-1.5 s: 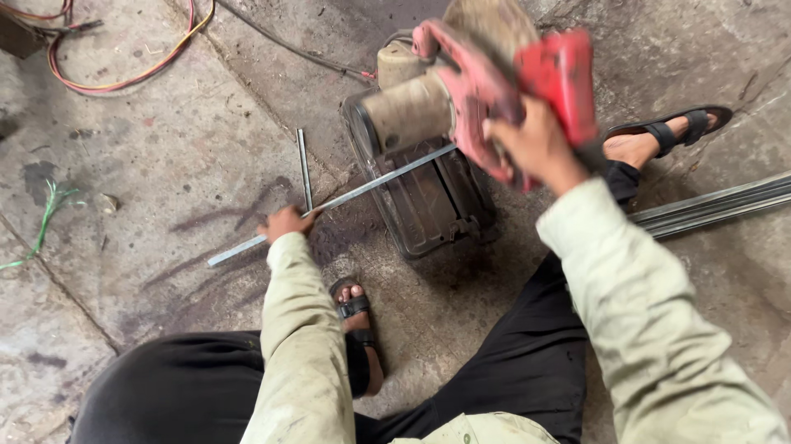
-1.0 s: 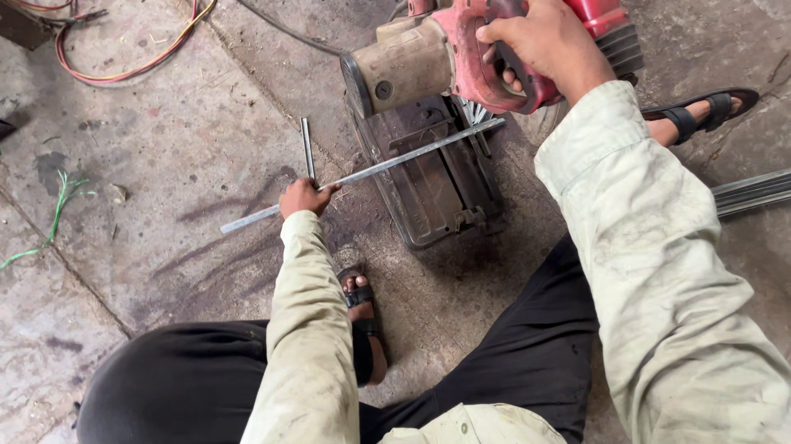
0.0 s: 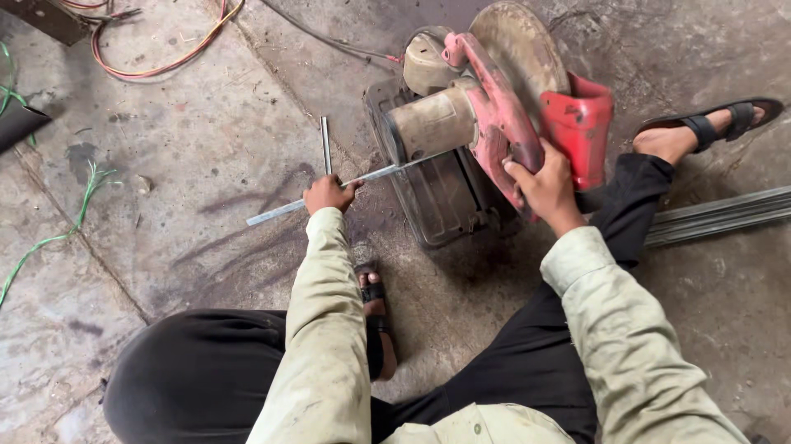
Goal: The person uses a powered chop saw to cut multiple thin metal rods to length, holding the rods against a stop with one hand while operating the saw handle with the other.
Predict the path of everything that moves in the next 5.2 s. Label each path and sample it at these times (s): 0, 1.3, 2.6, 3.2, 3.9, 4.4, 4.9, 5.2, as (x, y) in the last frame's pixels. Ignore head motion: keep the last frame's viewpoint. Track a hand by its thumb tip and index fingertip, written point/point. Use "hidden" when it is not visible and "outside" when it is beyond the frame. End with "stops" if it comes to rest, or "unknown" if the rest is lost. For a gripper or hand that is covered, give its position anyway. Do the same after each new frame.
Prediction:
red chop saw: (487, 121) (500, 59) (488, 129) (492, 125) (493, 135) (500, 68) (487, 64) (484, 67)
thin metal rod: (371, 175) (386, 169) (366, 183) (369, 180) (368, 187) (377, 174) (400, 165) (397, 165)
left hand: (361, 181)/(339, 187) (352, 188)/(335, 186) (349, 194)/(331, 194) (346, 191)/(326, 195) (349, 194)/(324, 201) (348, 193)/(328, 195) (376, 180)/(355, 183) (378, 178)/(356, 183)
right hand: (508, 161)/(517, 150) (527, 50)/(527, 54) (514, 173)/(521, 173) (513, 173)/(524, 161) (513, 182)/(527, 164) (520, 64)/(514, 69) (510, 33)/(510, 38) (510, 47)/(510, 44)

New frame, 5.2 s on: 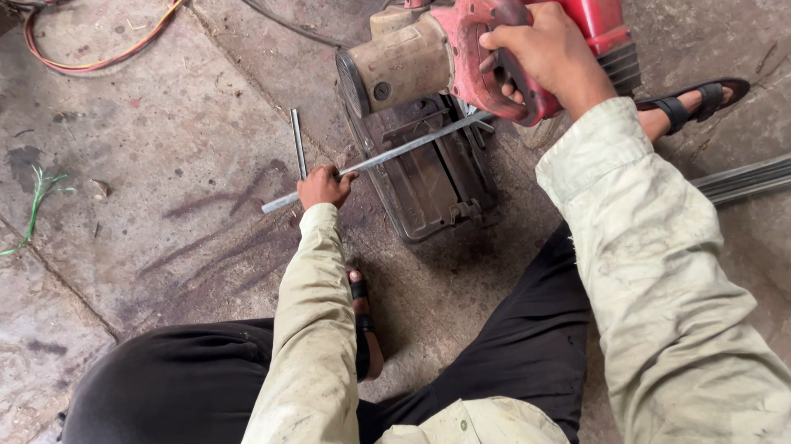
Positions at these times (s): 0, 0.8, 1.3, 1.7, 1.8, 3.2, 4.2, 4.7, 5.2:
red chop saw: (463, 59) (476, 92) (468, 109) (478, 78) (477, 62) (475, 118) (475, 109) (474, 107) (487, 92)
thin metal rod: (378, 160) (378, 162) (358, 169) (379, 159) (379, 159) (363, 172) (361, 170) (361, 166) (378, 158)
left hand: (359, 175)/(337, 181) (347, 180)/(341, 176) (346, 180)/(342, 177) (351, 179)/(340, 178) (353, 179)/(336, 182) (350, 183)/(334, 184) (348, 180)/(326, 189) (349, 177)/(321, 188) (345, 177)/(323, 179)
right hand: (490, 37)/(490, 34) (497, 119)/(505, 105) (494, 165)/(494, 152) (502, 113)/(508, 105) (505, 77)/(509, 72) (496, 167)/(505, 161) (499, 161)/(509, 145) (500, 159)/(511, 140) (509, 132)/(521, 102)

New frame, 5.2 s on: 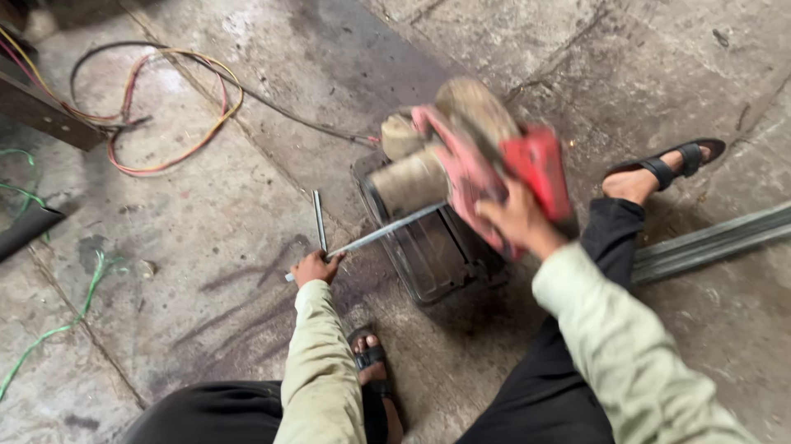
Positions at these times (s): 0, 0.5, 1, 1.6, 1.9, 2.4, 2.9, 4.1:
red chop saw: (457, 175) (436, 137) (441, 160) (443, 192) (443, 175) (434, 147) (444, 190) (442, 190)
thin metal rod: (376, 234) (395, 223) (392, 227) (368, 240) (387, 232) (401, 224) (369, 239) (364, 240)
left hand: (346, 253)/(326, 256) (365, 241)/(347, 251) (366, 242)/(350, 252) (371, 242)/(354, 251) (368, 244)/(355, 250) (363, 244)/(354, 246) stops
right hand: (479, 205)/(487, 181) (451, 126)/(455, 131) (464, 168)/(468, 171) (470, 230)/(472, 224) (469, 198)/(470, 191) (454, 127)/(453, 127) (470, 224)/(477, 220) (470, 231)/(473, 222)

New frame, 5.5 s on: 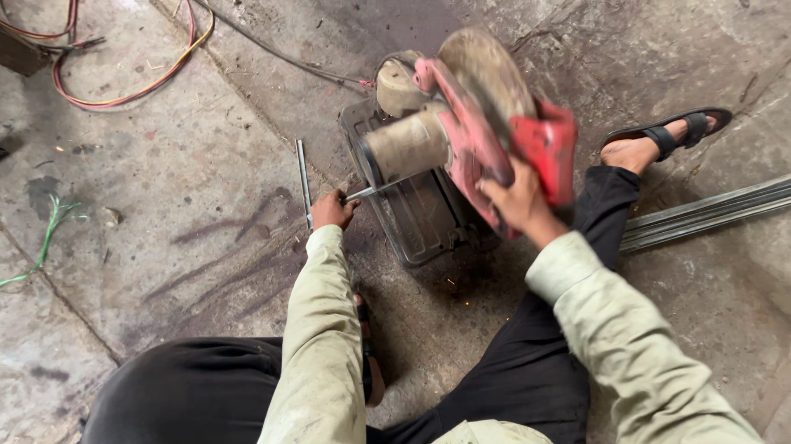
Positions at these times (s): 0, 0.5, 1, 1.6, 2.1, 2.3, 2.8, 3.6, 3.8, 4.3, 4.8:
red chop saw: (457, 142) (455, 69) (456, 92) (461, 140) (456, 94) (450, 72) (458, 101) (462, 144) stops
thin metal rod: (363, 194) (412, 165) (416, 165) (374, 187) (419, 171) (430, 169) (422, 170) (370, 192) (369, 191) hidden hidden
left hand: (359, 201)/(344, 199) (363, 196)/(357, 191) (373, 188)/(368, 182) (376, 186)/(371, 181) (370, 189)/(365, 183) (374, 194)/(369, 189) (377, 188)/(373, 182) (368, 193)/(372, 183) stops
right hand: (483, 179)/(490, 162) (476, 38)/(476, 38) (483, 93)/(483, 90) (488, 185)/(493, 175) (480, 87)/(477, 93) (466, 37)/(465, 47) (478, 102)/(479, 97) (485, 189)/(494, 175) stops

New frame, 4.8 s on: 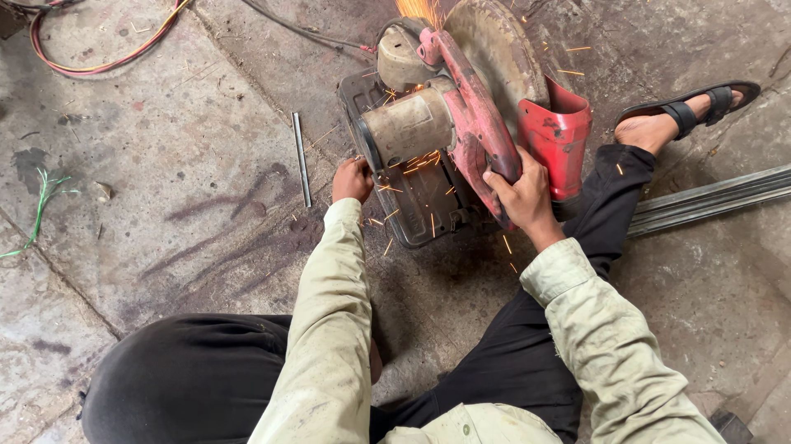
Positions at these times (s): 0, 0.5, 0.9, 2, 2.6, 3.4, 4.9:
red chop saw: (460, 121) (459, 125) (463, 105) (459, 45) (465, 103) (457, 47) (456, 95)
thin metal rod: hidden hidden (403, 150) (452, 122) (453, 124) (454, 127) hidden
left hand: (368, 169)/(370, 164) (368, 170)/(369, 167) (369, 171)/(365, 162) (403, 145)/(403, 135) (408, 156)/(404, 158) (403, 150)/(405, 143) (401, 152)/(401, 149)
right hand: (489, 172)/(493, 157) (487, 177)/(492, 165) (490, 144)/(492, 132) outside/(495, 26) (491, 148)/(499, 142) (486, 1)/(484, 19) (489, 132)/(491, 127)

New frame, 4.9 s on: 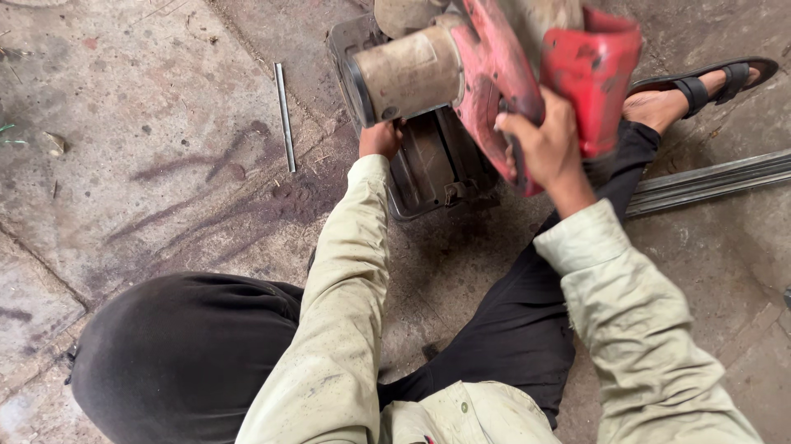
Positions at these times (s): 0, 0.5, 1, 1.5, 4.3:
red chop saw: (472, 72) (470, 89) (472, 88) (469, 87) outside
left hand: (396, 129)/(397, 125) (395, 128)/(393, 124) (395, 131)/(389, 128) (393, 132)/(387, 127) (327, 199)/(324, 192)
right hand: (505, 116)/(506, 111) (496, 145)/(503, 139) (496, 145)/(503, 139) (494, 149)/(500, 143) outside

